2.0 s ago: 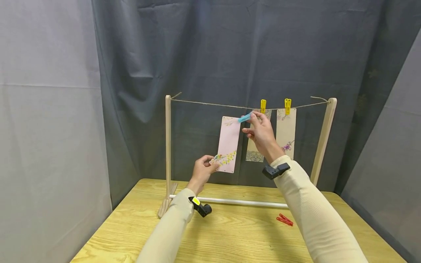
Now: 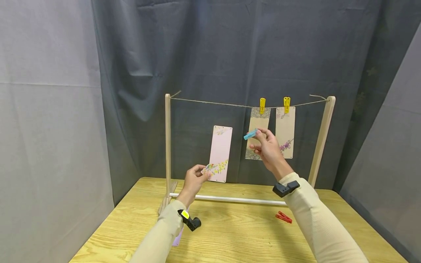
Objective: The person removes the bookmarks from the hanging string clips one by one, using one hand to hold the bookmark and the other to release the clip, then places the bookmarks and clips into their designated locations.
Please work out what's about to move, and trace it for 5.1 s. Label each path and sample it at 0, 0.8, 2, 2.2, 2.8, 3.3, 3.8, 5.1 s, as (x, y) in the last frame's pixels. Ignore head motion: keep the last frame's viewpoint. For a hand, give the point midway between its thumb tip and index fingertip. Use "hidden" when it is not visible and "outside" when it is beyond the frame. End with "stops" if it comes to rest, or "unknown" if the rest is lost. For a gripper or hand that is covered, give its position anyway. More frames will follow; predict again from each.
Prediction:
pink bookmark with yellow flowers: (220, 154) (217, 157) (214, 164) (214, 165) (211, 170) (208, 174) (206, 180) (201, 191)
blue clothespin: (251, 134) (251, 138) (251, 149) (251, 151) (252, 157) (251, 163) (253, 168) (266, 183)
left hand: (216, 170) (213, 173) (210, 180) (210, 180) (207, 185) (204, 189) (202, 194) (196, 207)
right hand: (261, 130) (261, 133) (261, 144) (261, 145) (262, 151) (261, 158) (263, 161) (271, 175)

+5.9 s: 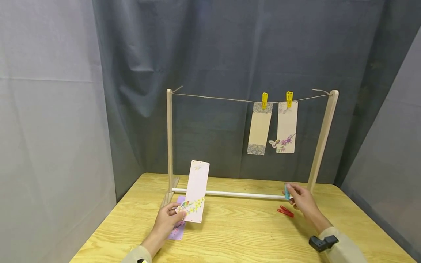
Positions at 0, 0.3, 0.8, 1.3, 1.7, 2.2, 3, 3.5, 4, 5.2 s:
pink bookmark with yellow flowers: (196, 191) (194, 196) (189, 203) (190, 209) (189, 211) (185, 214) (185, 218) stops
blue clothespin: (287, 192) (292, 200) (296, 202) (299, 204) (298, 205) (299, 206) (299, 208) stops
left hand: (192, 207) (190, 211) (182, 214) (183, 218) (182, 221) (180, 225) stops
right hand: (291, 182) (294, 189) (297, 197) (299, 199) (299, 200) (300, 201) (300, 201) stops

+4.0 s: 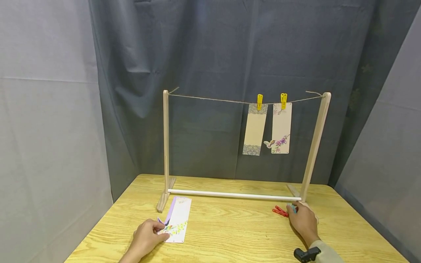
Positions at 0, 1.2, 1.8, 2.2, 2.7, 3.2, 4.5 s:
left hand: (176, 228) (175, 228) (175, 229) (175, 227) (175, 226) (175, 226) (185, 213)
right hand: (294, 202) (295, 204) (296, 204) (295, 203) (294, 202) (294, 201) (288, 186)

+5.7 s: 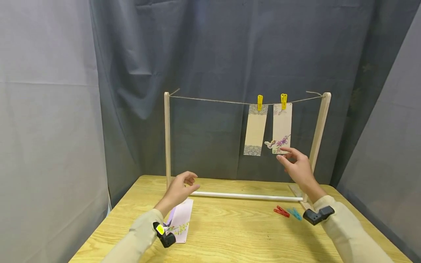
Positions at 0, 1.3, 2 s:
left hand: (206, 180) (227, 159) (240, 151)
right hand: (282, 151) (278, 122) (272, 110)

